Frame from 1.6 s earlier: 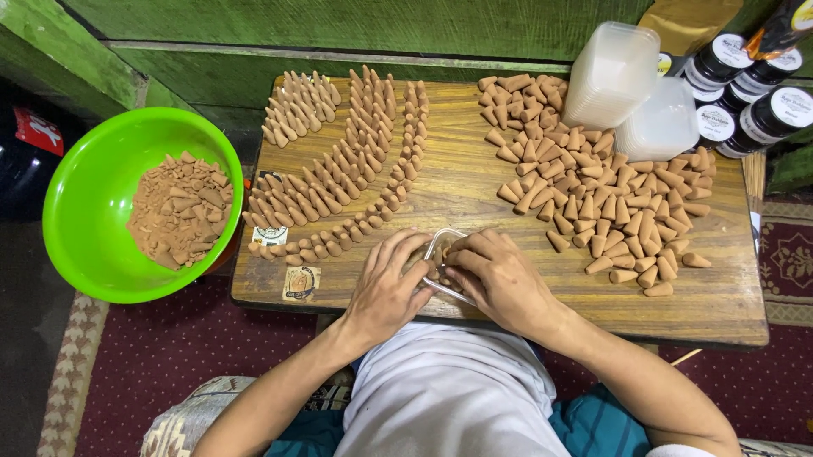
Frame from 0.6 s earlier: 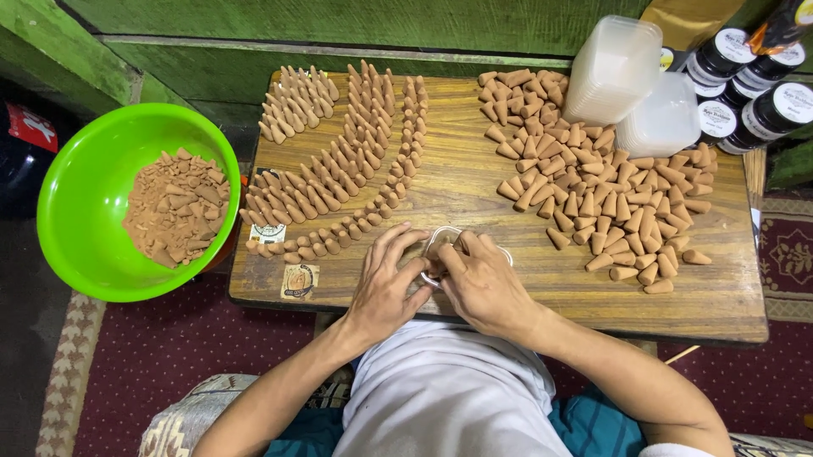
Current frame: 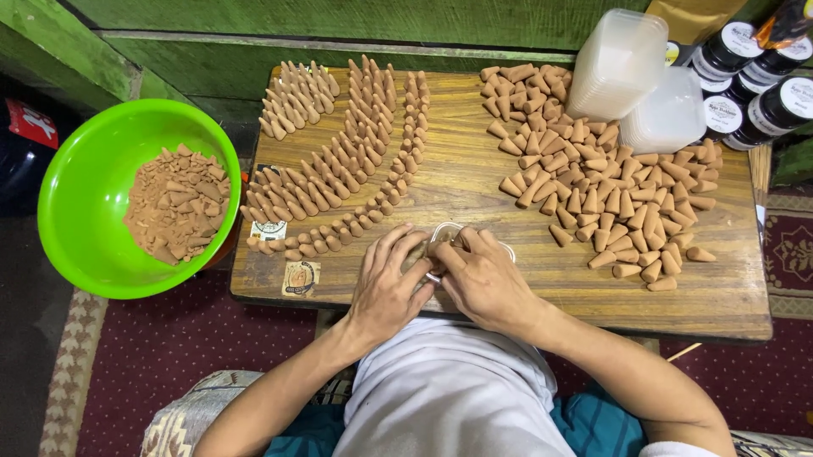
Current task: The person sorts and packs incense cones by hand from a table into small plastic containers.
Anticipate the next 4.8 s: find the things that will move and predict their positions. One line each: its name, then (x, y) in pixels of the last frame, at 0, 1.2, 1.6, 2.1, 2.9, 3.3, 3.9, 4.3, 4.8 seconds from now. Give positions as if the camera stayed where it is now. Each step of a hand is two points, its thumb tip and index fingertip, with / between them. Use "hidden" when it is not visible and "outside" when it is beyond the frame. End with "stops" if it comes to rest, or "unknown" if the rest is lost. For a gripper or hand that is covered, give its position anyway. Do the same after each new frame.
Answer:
left hand: (434, 279)/(428, 268) (434, 280)/(431, 263) (434, 280)/(432, 265) (434, 279)/(431, 265) (434, 280)/(431, 257) (345, 267)/(315, 240) (227, 262)/(213, 236) (240, 256)/(233, 237) (239, 259)/(234, 242)
right hand: (445, 275)/(438, 260) (448, 271)/(443, 260) (443, 275)/(439, 258) (444, 273)/(439, 258) (446, 270)/(439, 255) (412, 270)/(402, 258) (280, 273)/(273, 264) (258, 260)/(251, 253) (252, 263)/(242, 261)

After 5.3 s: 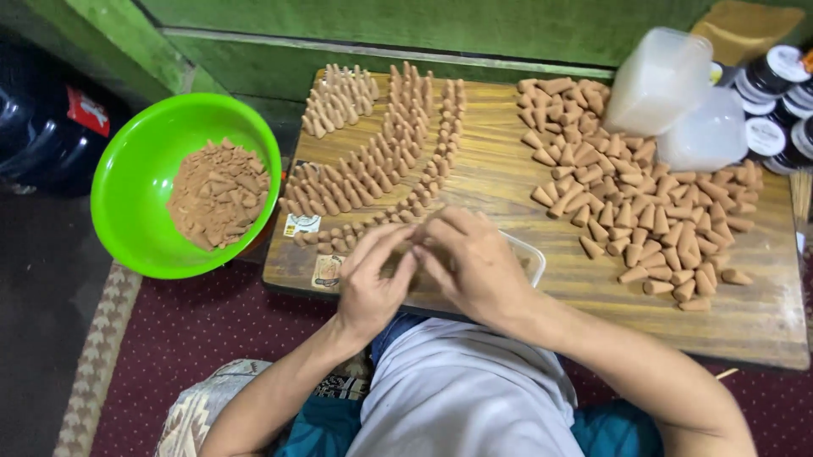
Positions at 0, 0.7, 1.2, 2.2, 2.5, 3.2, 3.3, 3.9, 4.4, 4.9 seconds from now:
small clear plastic container: (503, 264) (498, 267) (495, 266) (493, 264) (492, 265) (489, 260) stops
brown incense cone: (415, 244) (494, 252) (487, 247) (481, 248) (482, 249) hidden hidden hidden hidden hidden
left hand: (414, 251)/(415, 236) (512, 268)/(498, 246) (502, 294)/(488, 248) (495, 290)/(480, 254) (491, 291)/(479, 260) (476, 279)/(468, 262) (476, 279)/(469, 263) (466, 275)/(470, 259) stops
right hand: (416, 253)/(419, 248) (533, 248)/(526, 249) (523, 245)/(514, 232) (507, 250)/(499, 239) (503, 253)/(497, 242) (487, 260)/(485, 252) (486, 259)/(485, 254) (480, 263)/(480, 261) (487, 271)/(482, 270) (489, 272)/(481, 275)

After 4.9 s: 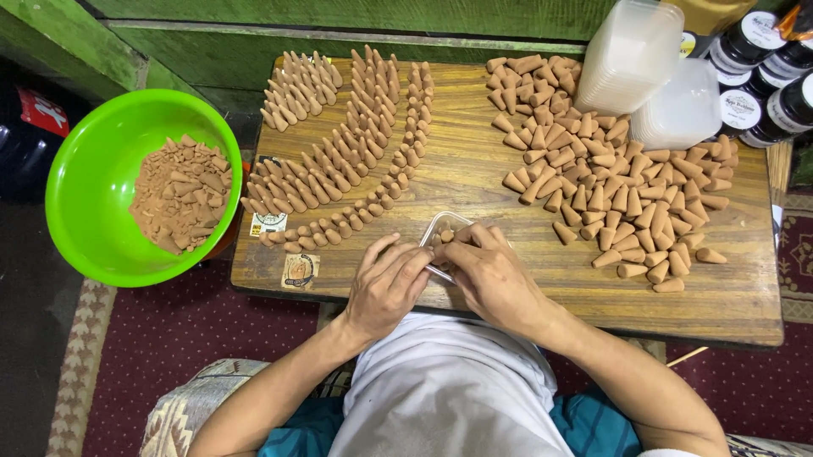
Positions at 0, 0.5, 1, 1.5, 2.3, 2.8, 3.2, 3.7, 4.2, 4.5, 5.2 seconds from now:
brown incense cone: (268, 239) (268, 239) (268, 239) hidden hidden hidden (263, 243) (427, 234) (462, 239) (454, 242) hidden
left hand: (427, 267)/(433, 252) (425, 268)/(432, 251) (372, 268)/(359, 246) (262, 266)/(248, 261) (243, 257)/(230, 241) (247, 253)/(235, 246) (252, 257)/(244, 247) (423, 249)/(419, 233) (457, 242)/(459, 230) (472, 292)/(458, 252) (470, 289)/(453, 257)
right hand: (455, 267)/(446, 270) (456, 264)/(443, 265) (405, 247)/(396, 245) (290, 258)/(282, 256) (265, 251)/(263, 240) (266, 241)/(263, 236) (257, 256)/(255, 251) (427, 254)/(425, 232) (472, 243)/(468, 231) (471, 240)/(468, 234) (462, 253)/(458, 254)

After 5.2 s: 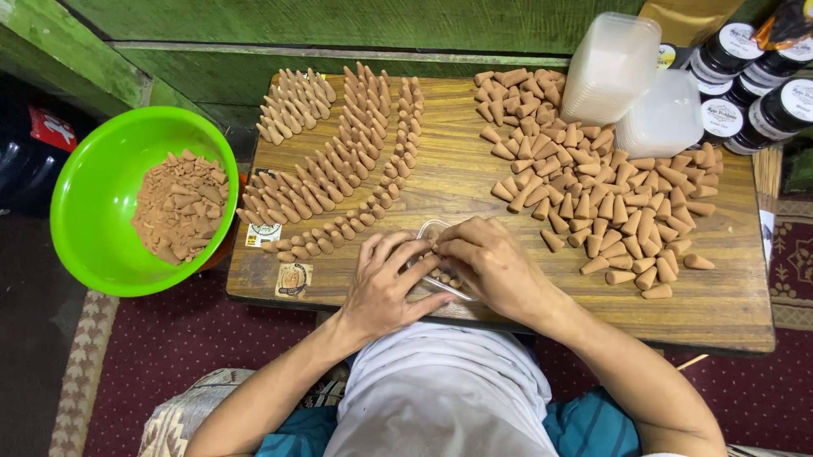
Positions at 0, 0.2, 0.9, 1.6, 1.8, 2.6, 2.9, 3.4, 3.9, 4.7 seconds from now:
brown incense cone: (271, 246) (271, 246) (271, 246) hidden hidden (245, 248) (267, 242) (411, 240) (447, 252) (450, 256)
left hand: (454, 296)/(438, 264) (453, 296)/(438, 264) (417, 286)/(397, 251) (242, 258)/(224, 239) (231, 261)/(216, 241) (234, 258)/(223, 250) (261, 249)/(249, 239) (411, 242)/(403, 226) (444, 254)/(445, 247) (447, 263)/(452, 253)
right hand: (447, 260)/(443, 261) (449, 267)/(443, 257) (414, 267)/(409, 257) (274, 264)/(259, 258) (248, 258)/(238, 257) (247, 252)/(229, 258) (253, 248)/(232, 254) (418, 246)/(410, 241) (464, 256)/(457, 251) (463, 266)/(466, 265)

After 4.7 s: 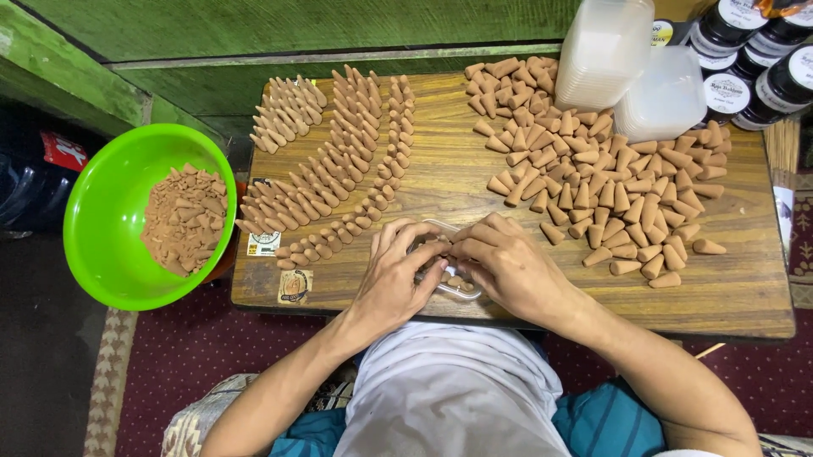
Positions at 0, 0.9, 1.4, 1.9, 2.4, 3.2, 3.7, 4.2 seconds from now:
brown incense cone: (282, 253) (282, 253) (278, 252) (274, 252) (269, 251) (270, 245) (424, 242) (463, 249)
left hand: (442, 263)/(447, 252) (345, 258)/(344, 237) (247, 266)/(254, 250) (257, 265)/(260, 252) (259, 263)/(262, 253) (252, 252)/(259, 244) (417, 247)/(424, 236) (475, 313)/(463, 254)
right hand: (459, 265)/(461, 264) (386, 263)/(387, 258) (284, 264)/(276, 260) (262, 260)/(253, 262) (278, 258)/(270, 259) (275, 261)/(261, 252) (424, 253)/(416, 238) (478, 251)/(478, 249)

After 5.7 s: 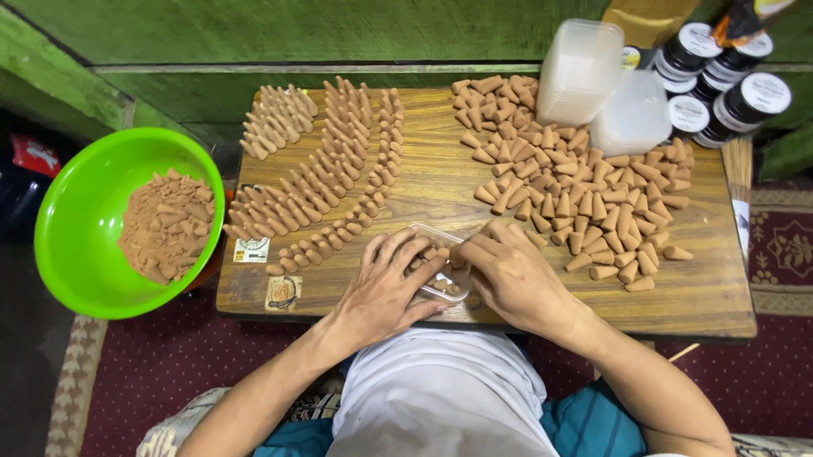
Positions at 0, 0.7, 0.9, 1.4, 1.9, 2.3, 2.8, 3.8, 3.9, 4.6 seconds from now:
small clear plastic container: (436, 264) (386, 269) (386, 269) (386, 269) (386, 269) (386, 269) (386, 269) (435, 260) stops
brown incense cone: (274, 269) hidden hidden hidden (260, 267) (254, 269) (316, 262) (419, 260) stops
left hand: (447, 306)/(443, 263) (286, 273)/(275, 250) (269, 280)/(259, 257) (259, 280)/(256, 265) (260, 279)/(257, 267) (253, 280)/(255, 269) (321, 275)/(317, 258) (422, 299)/(415, 277) (422, 298)/(416, 276) (414, 290)/(417, 273)
right hand: (469, 264)/(466, 268) (342, 263)/(335, 259) (308, 268)/(298, 260) (285, 274)/(280, 268) (284, 275)/(278, 268) (268, 275)/(264, 270) (319, 271)/(311, 265) (434, 276)/(435, 275) (432, 277)/(433, 275) (440, 275)/(438, 283)

